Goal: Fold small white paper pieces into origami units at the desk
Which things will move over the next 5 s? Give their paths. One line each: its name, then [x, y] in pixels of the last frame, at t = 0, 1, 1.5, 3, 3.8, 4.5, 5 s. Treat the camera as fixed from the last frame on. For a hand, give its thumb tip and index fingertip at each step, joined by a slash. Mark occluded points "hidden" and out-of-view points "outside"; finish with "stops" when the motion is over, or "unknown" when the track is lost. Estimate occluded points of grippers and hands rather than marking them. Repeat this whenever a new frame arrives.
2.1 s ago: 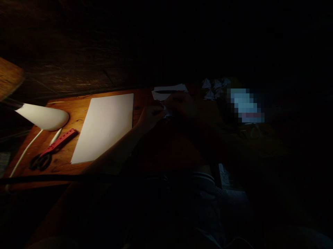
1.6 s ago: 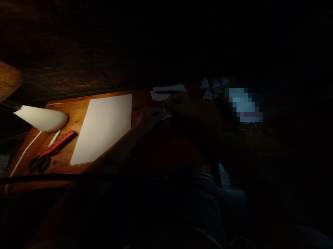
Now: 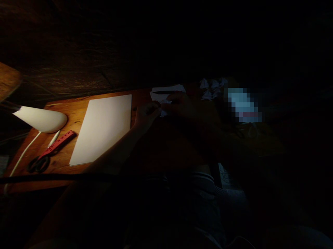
small folded white paper piece: [163, 111] [164, 111] [164, 108] [161, 110] [162, 112] [160, 108] [159, 105]
left hand: [163, 108]/[158, 113] [163, 110]/[161, 112] [164, 109]/[161, 112] [160, 110]/[158, 111] [162, 108]/[160, 110] [163, 106]/[159, 109] [158, 102]/[155, 107]
right hand: [156, 105]/[167, 107] [157, 102]/[170, 105] [161, 100]/[169, 103] [158, 107]/[165, 107] [158, 105]/[168, 108] [159, 102]/[169, 104] [162, 107]/[166, 104]

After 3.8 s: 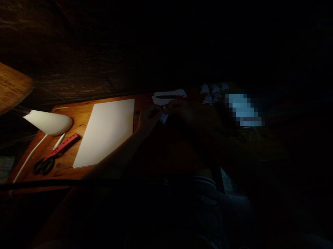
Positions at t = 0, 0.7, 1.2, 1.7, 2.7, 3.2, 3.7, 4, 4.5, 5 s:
small folded white paper piece: [164, 116] [162, 112] [162, 109] [161, 111] [161, 113] [161, 110] [162, 109] [161, 109] [160, 107] [160, 105]
left hand: [164, 112]/[162, 114] [165, 110]/[161, 113] [160, 107]/[158, 111] [162, 107]/[159, 111] [162, 108]/[159, 112] [163, 109]/[161, 113] [161, 105]/[159, 109] [160, 106]/[159, 112] [163, 108]/[159, 111] [162, 109]/[157, 109]
right hand: [161, 110]/[170, 112] [162, 106]/[171, 109] [165, 111]/[168, 108] [165, 110]/[162, 107] [163, 113]/[164, 112] [162, 112]/[163, 113] [162, 106]/[162, 109] [161, 105]/[162, 107] [162, 110]/[163, 110] [162, 108]/[161, 102]

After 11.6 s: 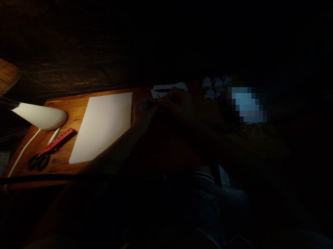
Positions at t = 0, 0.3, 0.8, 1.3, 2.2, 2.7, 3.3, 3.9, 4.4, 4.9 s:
right hand: [158, 96]/[164, 102] [160, 96]/[166, 103] [159, 102]/[165, 104] [159, 102]/[167, 106] [160, 95]/[168, 104] [159, 101]/[165, 105] [158, 103]/[163, 105] [155, 105]/[162, 107] [156, 102]/[166, 107] [156, 102]/[167, 107]

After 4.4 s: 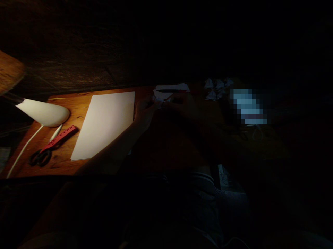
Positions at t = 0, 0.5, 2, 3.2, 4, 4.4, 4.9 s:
small folded white paper piece: [159, 104] [159, 104] [160, 107] [166, 106] [164, 108] [164, 109] [165, 112]
left hand: [163, 100]/[154, 105] [163, 100]/[155, 105] [160, 99]/[155, 106] [168, 108]/[163, 109] [166, 111]/[160, 110] [166, 112]/[158, 112] [167, 113]/[158, 113]
right hand: [160, 102]/[169, 107] [159, 102]/[169, 107] [160, 102]/[170, 107] [167, 94]/[173, 102] [163, 102]/[170, 104] stops

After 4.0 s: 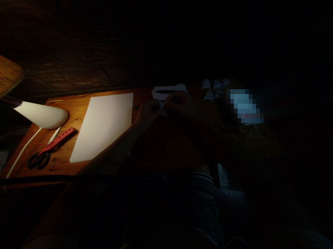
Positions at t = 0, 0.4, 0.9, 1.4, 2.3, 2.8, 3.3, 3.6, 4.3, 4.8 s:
small folded white paper piece: [162, 109] [163, 110] [163, 112] [166, 109] [158, 100] [156, 99] [155, 98] [155, 98] [159, 98] [161, 98]
left hand: [164, 112]/[159, 111] [165, 113]/[157, 113] [165, 114]/[156, 114] [168, 111]/[161, 115] [162, 103]/[157, 105] stops

